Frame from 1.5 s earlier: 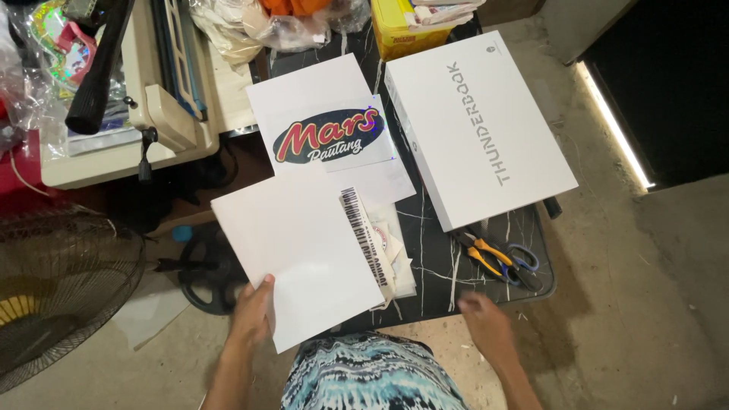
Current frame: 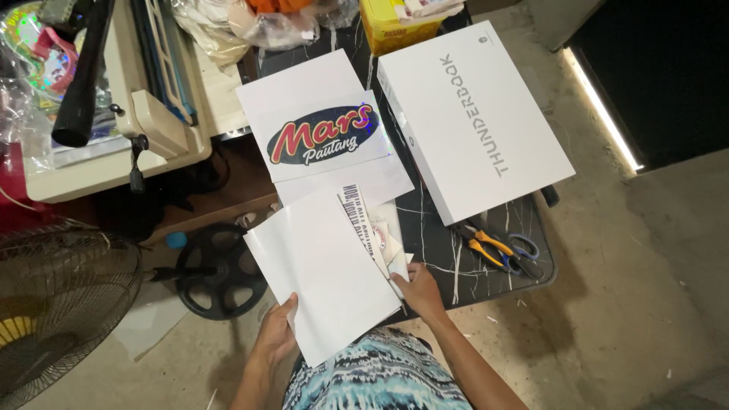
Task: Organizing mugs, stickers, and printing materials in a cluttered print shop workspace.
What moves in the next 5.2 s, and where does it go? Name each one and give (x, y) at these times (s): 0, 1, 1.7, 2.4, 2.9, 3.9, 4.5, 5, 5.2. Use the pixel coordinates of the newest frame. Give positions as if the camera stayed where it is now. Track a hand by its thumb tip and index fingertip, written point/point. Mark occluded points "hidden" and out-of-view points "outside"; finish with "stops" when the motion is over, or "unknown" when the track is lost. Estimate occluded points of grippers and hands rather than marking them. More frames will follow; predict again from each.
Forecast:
stack of glossy white sheets: (322, 273) (326, 272) (332, 239) (244, 227) (405, 224) (351, 224) (448, 157) (479, 146) (482, 151)
bunch of school name and logo prints: (377, 237) (375, 231) (474, 165) (493, 135) (497, 133) (481, 124) (515, 90) (468, 110) (471, 121)
left hand: (293, 296)/(306, 292) (295, 292)/(307, 290) (303, 260)/(306, 250) (230, 265)/(235, 255) (364, 241)/(365, 237) (323, 245)/(322, 240) (416, 168)/(418, 159) (438, 150)/(427, 153) (365, 183)/(365, 175)
right hand: (393, 276)/(407, 269) (396, 272)/(393, 258) (500, 204)/(497, 187) (533, 161)/(549, 144) (457, 236)/(453, 224) (484, 157)/(500, 118) (521, 117)/(530, 91) (490, 146)/(494, 118) (483, 166)/(493, 122)

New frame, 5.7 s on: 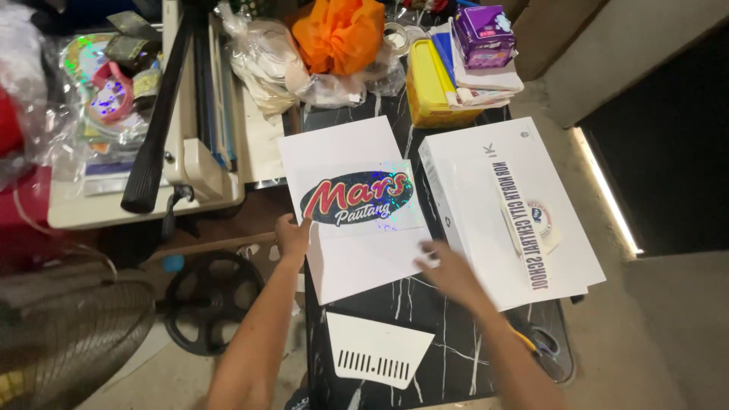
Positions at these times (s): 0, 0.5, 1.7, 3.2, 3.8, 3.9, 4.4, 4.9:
holographic Mars Pautang sticker: (357, 198) (345, 185) (476, 182) outside outside outside outside outside
white paper sheet: (357, 207) (318, 167) (310, 306) hidden hidden hidden hidden hidden
left hand: (310, 218)/(291, 218) (310, 199)/(300, 198) (252, 263)/(266, 246) outside outside outside outside outside
right hand: (419, 262)/(425, 243) (364, 275)/(386, 240) (531, 246)/(531, 250) outside outside outside outside outside

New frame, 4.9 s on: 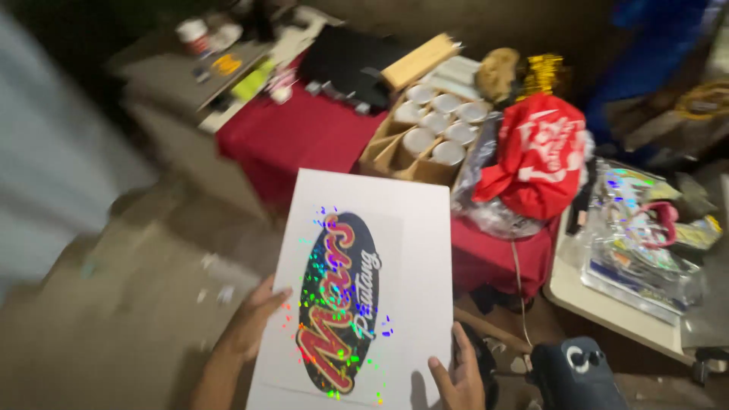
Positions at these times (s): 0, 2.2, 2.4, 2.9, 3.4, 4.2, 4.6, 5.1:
left hand: (287, 289)/(296, 276) outside outside outside outside outside outside outside
right hand: (431, 359)/(453, 324) outside outside outside outside outside outside outside

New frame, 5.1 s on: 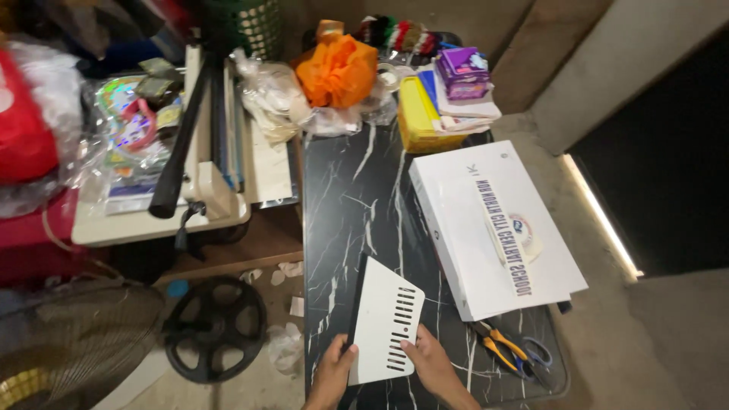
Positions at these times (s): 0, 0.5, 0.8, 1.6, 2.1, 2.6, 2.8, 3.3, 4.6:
stack of glossy white sheets: (503, 237) (503, 237) (503, 237) (503, 237) (503, 237) (509, 240) (511, 238) (442, 254) (362, 290)
bunch of school name and logo prints: (507, 238) (507, 238) (507, 238) (511, 238) (514, 237) (512, 239) (514, 233) (451, 247) (370, 284)
white slotted squeegee: (385, 321) (403, 325) (452, 318) (463, 242) (474, 238) (470, 235) (471, 231) (404, 244) (325, 281)
white Thunderbook box: (493, 228) (493, 228) (493, 228) (493, 228) (493, 228) (494, 230) (497, 227) (434, 239) (357, 276)
left hand: (355, 347)/(358, 343) (370, 348)/(371, 349) (396, 341)/(403, 349) (453, 252)/(451, 245) (460, 253)/(430, 234) (455, 243)/(436, 245) (456, 237)/(437, 241) (390, 258)/(387, 254) (300, 291)/(306, 288)
right hand: (401, 341)/(395, 326) (424, 338)/(416, 325) (481, 324)/(469, 314) (548, 298)/(543, 285) (579, 247)/(591, 241) (560, 238)/(544, 251) (563, 239)/(554, 251) (505, 263)/(491, 270) (446, 315)/(455, 305)

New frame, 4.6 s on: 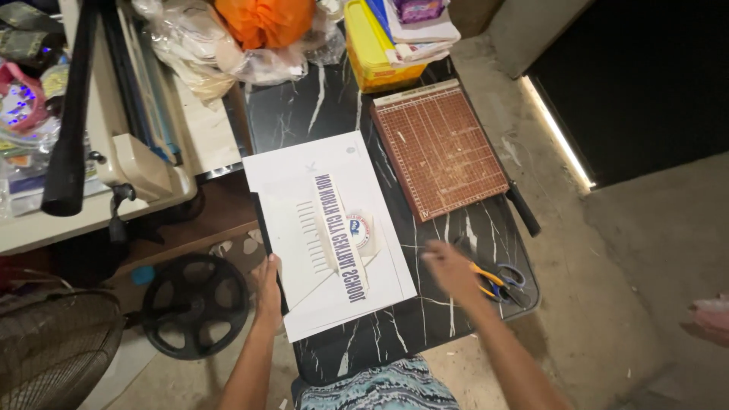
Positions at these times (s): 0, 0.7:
orange-handled pliers: (486, 281) (472, 270)
left hand: (271, 258)/(278, 254) (267, 270)/(249, 260)
right hand: (425, 256)/(432, 244) (476, 288)/(483, 264)

